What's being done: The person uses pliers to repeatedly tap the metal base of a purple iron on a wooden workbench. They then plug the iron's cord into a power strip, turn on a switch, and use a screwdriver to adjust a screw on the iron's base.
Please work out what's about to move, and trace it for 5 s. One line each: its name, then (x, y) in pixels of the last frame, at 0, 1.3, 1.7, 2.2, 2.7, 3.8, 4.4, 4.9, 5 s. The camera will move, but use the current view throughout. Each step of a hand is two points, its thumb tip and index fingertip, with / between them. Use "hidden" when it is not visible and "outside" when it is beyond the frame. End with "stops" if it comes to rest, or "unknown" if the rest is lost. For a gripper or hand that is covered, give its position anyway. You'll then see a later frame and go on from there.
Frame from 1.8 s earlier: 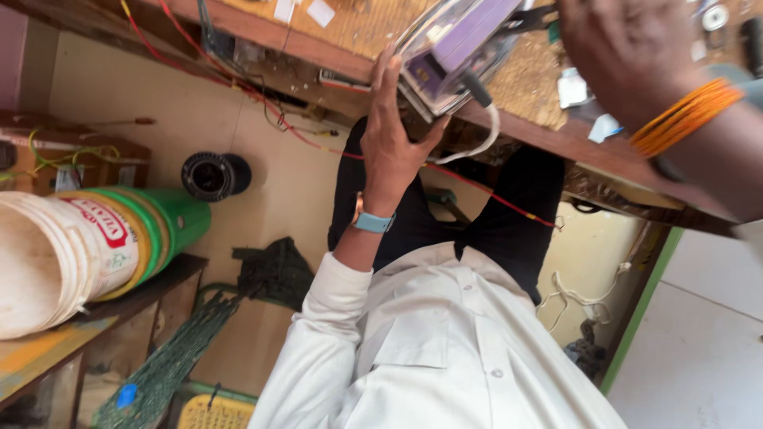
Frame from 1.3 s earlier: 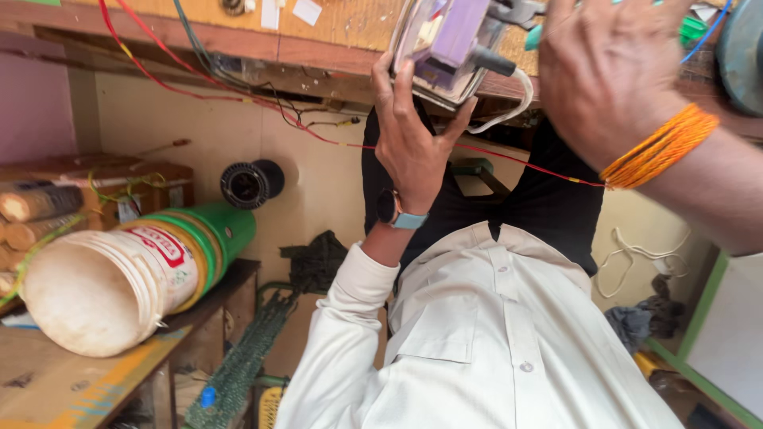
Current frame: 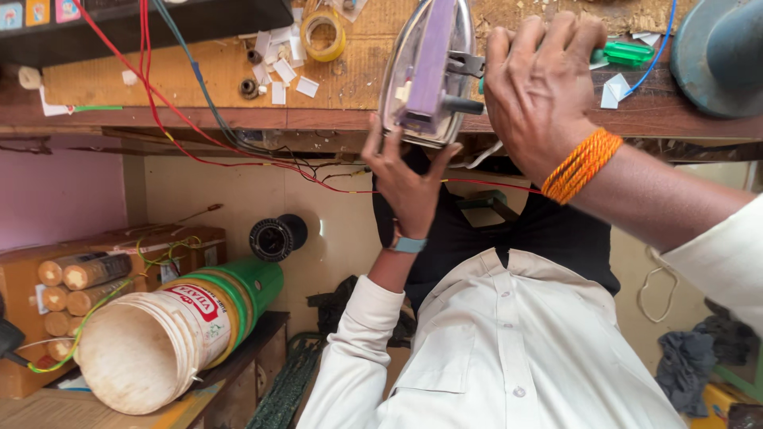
purple clothes iron: (429, 66) (394, 44) (406, 41) (398, 41) (398, 41) (414, 51) (412, 69) (422, 67) (421, 64)
teal-handled pliers: (479, 68) outside (670, 1) (457, 190) (536, 114) (488, 6) (488, 45) (502, 30) (499, 21)
left hand: (459, 144)/(393, 124) (373, 134)/(309, 57) (386, 123)/(313, 42) (433, 177)/(446, 161) (400, 102)/(348, 64) (421, 127)/(314, 76) (431, 139)/(338, 85) (452, 128)/(348, 83) (448, 128)/(345, 80)
right hand: (517, 77)/(532, 59) outside outside (468, 222)/(452, 197) (563, 166)/(520, 112) (547, 9)/outside (533, 80)/(532, 19) (546, 36)/outside (544, 15)/outside

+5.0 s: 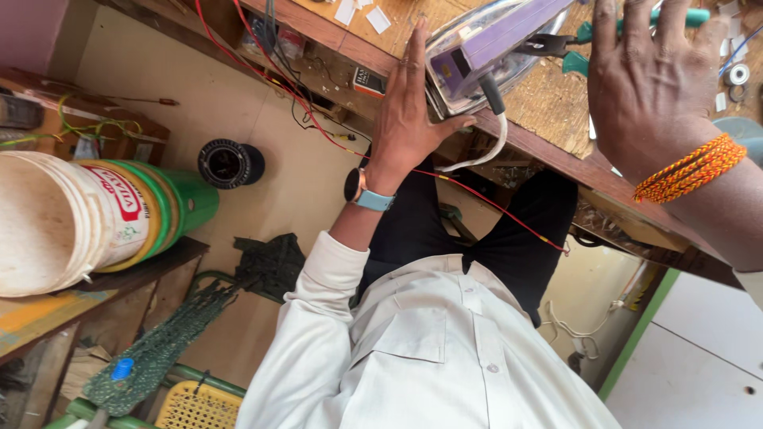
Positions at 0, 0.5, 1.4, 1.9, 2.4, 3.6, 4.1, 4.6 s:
teal-handled pliers: (570, 48) (567, 48) (576, 78) (607, 83) (664, 86) (550, 59) (559, 67) (558, 69)
left hand: (476, 122)/(414, 28) (471, 122)/(413, 33) (482, 130)/(417, 51) (477, 129)/(416, 50) (473, 127)/(410, 35) (472, 124)/(414, 50) stops
right hand: (608, 62)/outside (608, 48)/(621, 17) (602, 122)/(591, 65) (597, 116)/(631, 65) (633, 110)/(633, 88) (579, 77)/(605, 41) (596, 89)/(600, 37) (607, 98)/(608, 46)

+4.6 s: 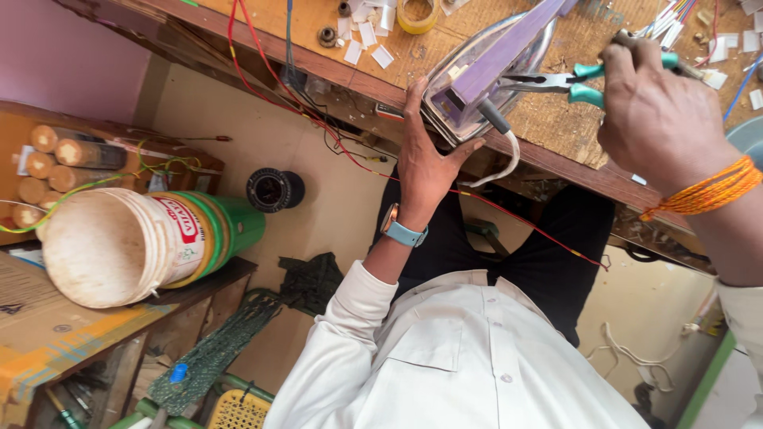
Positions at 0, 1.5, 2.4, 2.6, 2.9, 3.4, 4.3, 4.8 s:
purple clothes iron: (489, 74) (488, 81) (486, 79) (486, 76) (475, 89) (470, 97) (475, 98) (460, 126)
teal-handled pliers: (570, 83) (581, 91) (552, 75) (554, 73) (552, 81) (533, 100) (575, 84) hidden
left hand: (483, 141)/(418, 80) (485, 145)/(420, 85) (483, 146)/(419, 88) (484, 145)/(420, 87) (483, 146)/(420, 90) (486, 152)/(420, 104) (476, 152)/(411, 82) (469, 147)/(408, 97)
right hand: (626, 108)/(621, 56) (616, 108)/(621, 75) (585, 91)/(599, 59) (596, 89)/(604, 49) (584, 102)/(604, 75) (558, 129)/(579, 77) (617, 85)/(628, 90) unknown

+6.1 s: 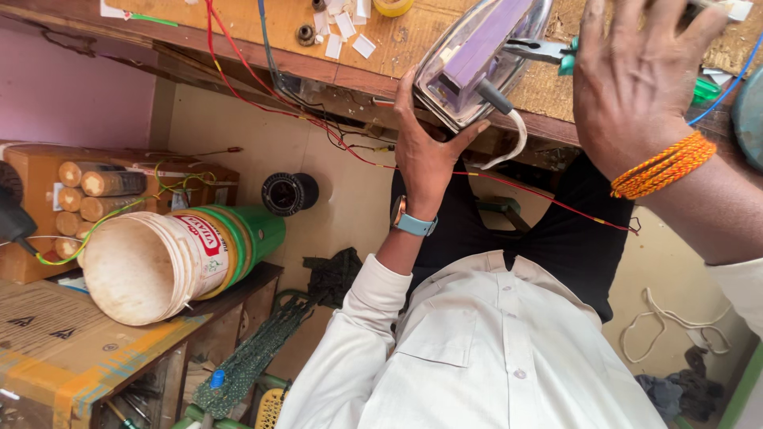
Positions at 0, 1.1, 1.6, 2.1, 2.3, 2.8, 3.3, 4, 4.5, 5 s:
purple clothes iron: (483, 57) (477, 62) (466, 110) (465, 117) (463, 105) (485, 65) (504, 47) stops
teal-handled pliers: (563, 55) (577, 17) hidden hidden hidden (632, 67) (513, 193) (724, 73) (596, 14) (601, 41)
left hand: (490, 125)/(408, 72) (488, 130)/(407, 65) (482, 130)/(417, 86) (495, 134)/(435, 107) (499, 131)/(435, 104) (485, 117)/(412, 62) (515, 182)/(522, 167) (365, 142)/(406, 128) (354, 166)/(350, 121) (481, 130)/(424, 48)
right hand: (614, 62)/(624, 11) (649, 21)/(671, 3) unknown

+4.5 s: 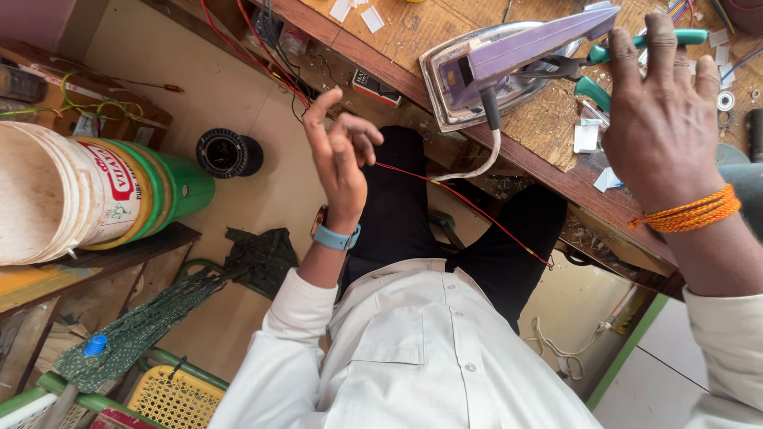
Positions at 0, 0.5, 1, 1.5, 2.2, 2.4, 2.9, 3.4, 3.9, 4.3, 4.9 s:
purple clothes iron: (507, 69) (505, 68) (503, 69) (496, 72) (496, 74) (497, 74) (501, 72) (494, 82) (502, 81) (494, 90) (487, 100)
teal-handled pliers: (579, 69) (574, 95) (583, 102) (564, 93) (553, 84) (556, 84) (547, 92) (535, 105) (550, 98) (572, 79) (586, 98)
left hand: (333, 140)/(337, 92) (461, 141)/(435, 44) (462, 139)/(426, 51) (455, 137)/(416, 33) (463, 147)/(415, 61) (453, 137)/(434, 60) (446, 148)/(440, 60) (458, 146)/(438, 60) (481, 151)/(435, 55) (473, 151)/(445, 55) (459, 149)/(442, 61)
right hand: (623, 111)/(626, 22) (613, 135)/(636, 84) (615, 155)/(636, 86) (596, 153)/(639, 62) (603, 108)/(632, 74) (603, 102)/(630, 73) (592, 117)/(601, 70) (547, 143)/(575, 121) (572, 124)/(603, 90) (625, 98)/(635, 65) (632, 113)/(644, 107)

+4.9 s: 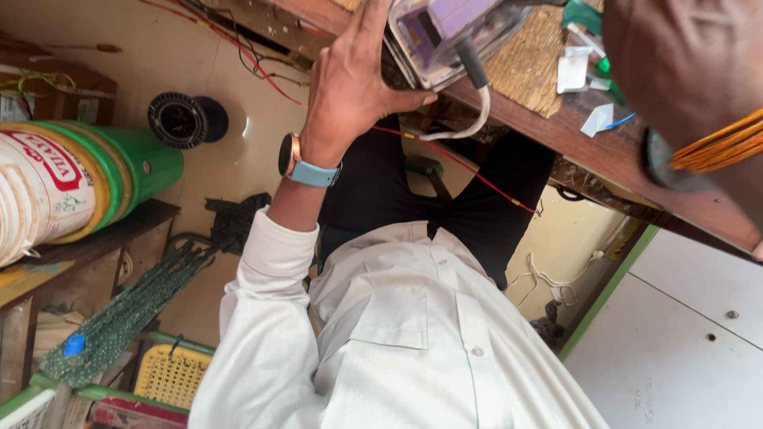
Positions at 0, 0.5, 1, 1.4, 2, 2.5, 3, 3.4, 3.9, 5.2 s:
purple clothes iron: (453, 29) (433, 46) outside outside outside outside outside outside outside outside
teal-handled pliers: (577, 12) (536, 55) (527, 35) (546, 46) (595, 138) (570, 28) (547, 7) (547, 0) (532, 17) outside
left hand: (427, 94)/outside (438, 87)/outside (449, 64)/outside (444, 55)/outside (424, 64)/outside (425, 72)/outside (439, 79)/outside (444, 79)/outside (448, 73)/outside (438, 75)/outside
right hand: (633, 27)/(649, 18) (560, 108)/(603, 63) (487, 88)/(563, 29) (537, 87)/(538, 67) (575, 179)/(565, 137) (589, 86)/(604, 0) (579, 54)/outside (589, 38)/outside (550, 63)/(585, 25) outside

